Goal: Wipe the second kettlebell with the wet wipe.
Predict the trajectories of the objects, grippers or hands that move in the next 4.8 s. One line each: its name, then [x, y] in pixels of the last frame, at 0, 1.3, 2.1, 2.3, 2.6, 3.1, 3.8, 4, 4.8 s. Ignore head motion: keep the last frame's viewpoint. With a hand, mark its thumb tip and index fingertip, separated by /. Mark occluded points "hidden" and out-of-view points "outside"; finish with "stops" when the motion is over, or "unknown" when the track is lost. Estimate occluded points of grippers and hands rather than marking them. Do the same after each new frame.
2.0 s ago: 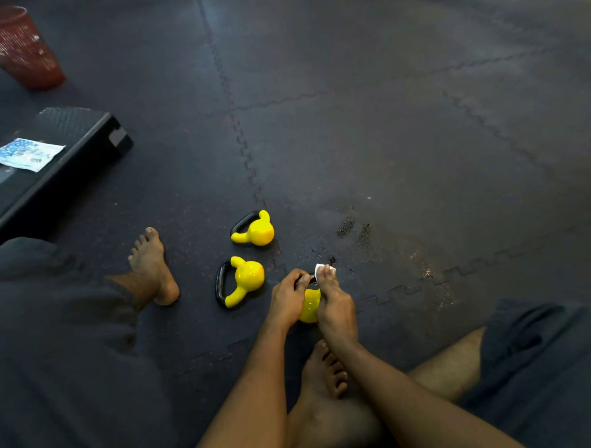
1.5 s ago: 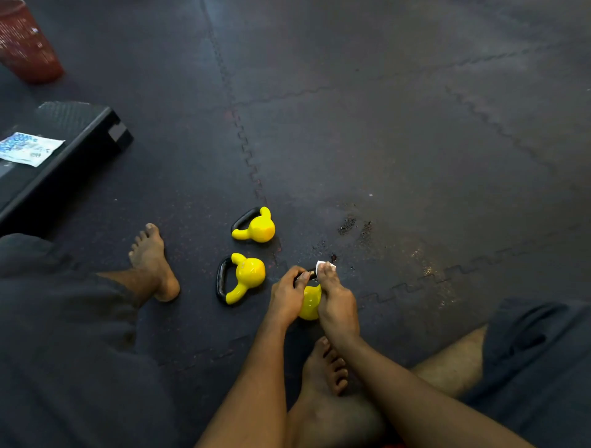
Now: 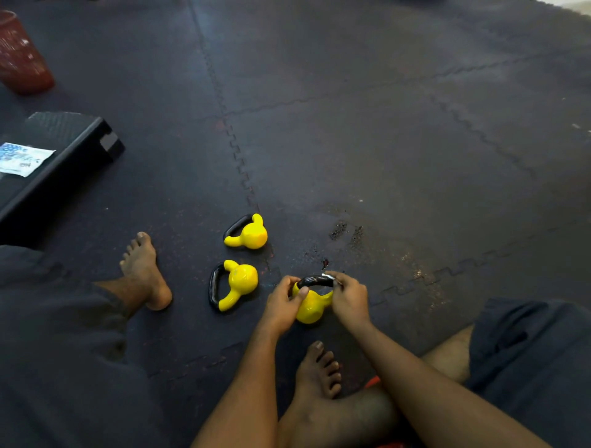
yellow kettlebell with black handle: [311, 301] [317, 302] [320, 302] [320, 302] [320, 302] [320, 303] [321, 302] [314, 302] [301, 293]
left hand: [308, 287]/[305, 285] [320, 293]/[314, 288] [322, 296]/[317, 290] [321, 295]/[317, 290] [323, 294]/[316, 290] [325, 296]/[318, 291] [313, 294]/[314, 288] [302, 290]/[307, 283] [315, 304]/[300, 290]
right hand: [338, 283]/[327, 274] [333, 281]/[331, 267] [333, 287]/[325, 266] [334, 286]/[325, 265] [331, 284]/[324, 270] [328, 288]/[321, 274] [343, 280]/[334, 283] [330, 292]/[326, 285] [309, 283]/[309, 287]

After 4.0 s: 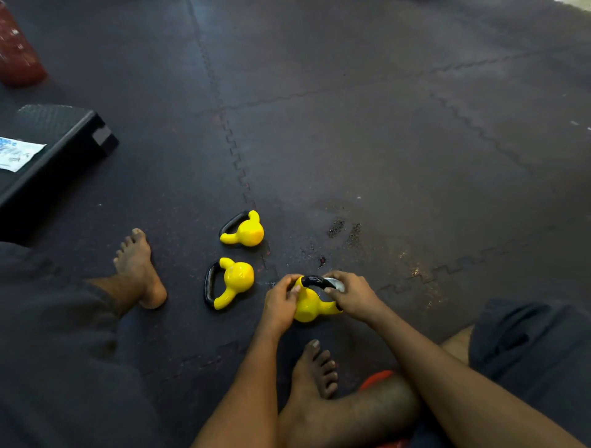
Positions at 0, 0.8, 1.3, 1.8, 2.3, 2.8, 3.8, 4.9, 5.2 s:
yellow kettlebell with black handle: [310, 301] [297, 292] [300, 291] [299, 294] stops
white wet wipe: [335, 284] [318, 282] [320, 264] [304, 272] [314, 273] [308, 288] [300, 266] [304, 272] [303, 272]
left hand: [299, 289]/[303, 281] [311, 303]/[296, 289] [299, 297]/[304, 285] [294, 290]/[294, 291] [293, 287]/[299, 288] [294, 287]/[283, 283] [293, 287]/[298, 288] [293, 280]/[289, 295] [294, 280]/[292, 295]
right hand: [327, 290]/[323, 284] [305, 281]/[306, 286] [320, 267]/[313, 260] [312, 274]/[297, 271] [311, 280]/[312, 269] [314, 284]/[307, 281] [307, 271]/[298, 262] [307, 274]/[295, 275] [309, 275]/[297, 270]

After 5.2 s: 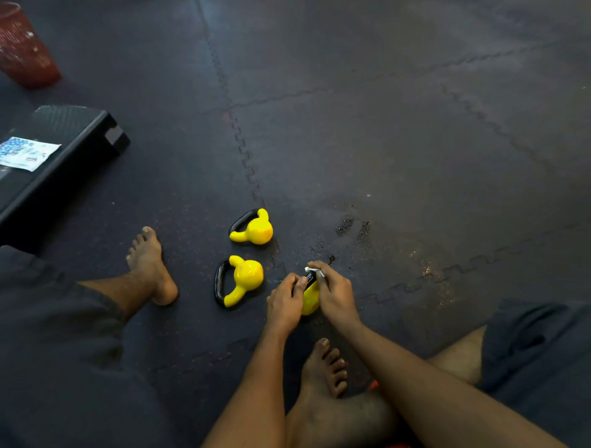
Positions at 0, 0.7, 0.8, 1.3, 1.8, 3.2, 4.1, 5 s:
left hand: [304, 278]/[302, 293] [298, 278]/[298, 292] [298, 278]/[298, 292] [297, 276]/[299, 290] [293, 275]/[295, 290] [289, 282]/[292, 294] [294, 282]/[295, 292] [295, 276]/[294, 291]
right hand: [319, 274]/[307, 268] [315, 280]/[313, 260] [315, 281]/[313, 262] [319, 275]/[318, 259] [318, 274]/[316, 265] [317, 278]/[306, 272] [310, 273]/[303, 276] [316, 277]/[314, 270]

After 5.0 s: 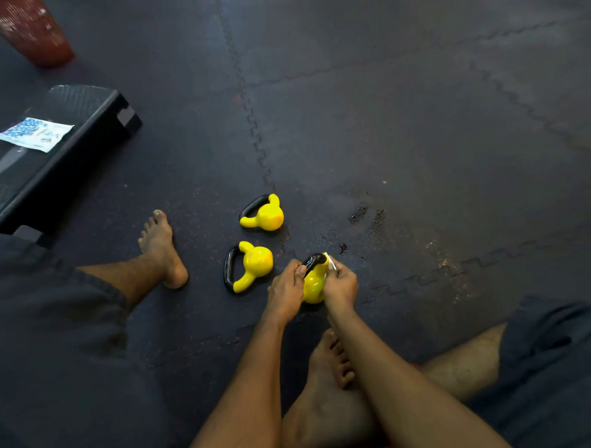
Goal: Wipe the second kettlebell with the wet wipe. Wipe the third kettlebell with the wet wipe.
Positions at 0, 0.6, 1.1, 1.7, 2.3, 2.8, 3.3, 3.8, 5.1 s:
white wet wipe: [331, 262] [326, 257] [328, 250] [341, 258] [332, 259] [324, 259] [317, 260] [324, 261] [300, 274]
left hand: [305, 265]/[303, 280] [300, 262]/[297, 277] [307, 261]/[306, 272] [306, 249]/[305, 264] stops
right hand: [327, 267]/[324, 259] [326, 259]/[320, 254] [333, 256]/[324, 248] [345, 262]/[337, 251] [328, 270]/[320, 263] [326, 271]/[317, 262] [330, 270]/[320, 260] [332, 276]/[317, 262] [309, 271]/[300, 266]

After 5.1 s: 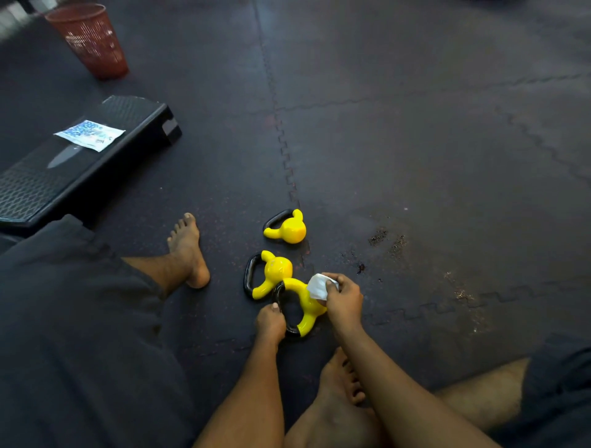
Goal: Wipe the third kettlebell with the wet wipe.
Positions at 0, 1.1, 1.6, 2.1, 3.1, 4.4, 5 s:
yellow kettlebell with black handle: [287, 228] [289, 231] [298, 227] [338, 259] [351, 295] [347, 291] [362, 293]
white wet wipe: [320, 286] [310, 232] [326, 237] [379, 271] [375, 288] [365, 283] [387, 286]
right hand: [329, 285]/[321, 278] [318, 229]/[312, 223] [335, 236]/[329, 230] [390, 269]/[383, 263] [377, 290]/[373, 280] [364, 283]/[360, 274] [388, 284]/[381, 277]

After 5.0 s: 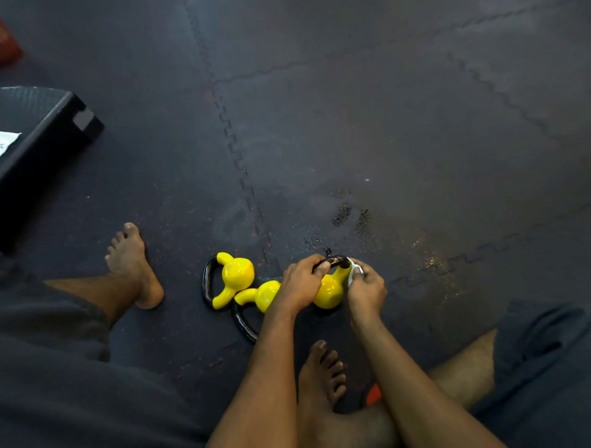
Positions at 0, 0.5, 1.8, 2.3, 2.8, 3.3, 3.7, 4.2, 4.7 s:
white wet wipe: [355, 272] [341, 258] [347, 262] [350, 265] [353, 268] [357, 274] [328, 271] [333, 265] [339, 267]
left hand: [325, 263]/[327, 267] [312, 260]/[315, 264] [318, 259]/[318, 264] [320, 263]/[319, 266] [321, 259]/[320, 265] [322, 253]/[321, 257] [319, 252]/[320, 257] [317, 252]/[319, 252] [326, 253]/[327, 255]
right hand: [355, 270]/[347, 263] [341, 262]/[331, 258] [346, 269]/[336, 266] [344, 262]/[334, 261] [354, 269]/[350, 264] [370, 267]/[360, 268] [338, 278]/[330, 272] [338, 280]/[331, 272] [345, 284]/[333, 274]

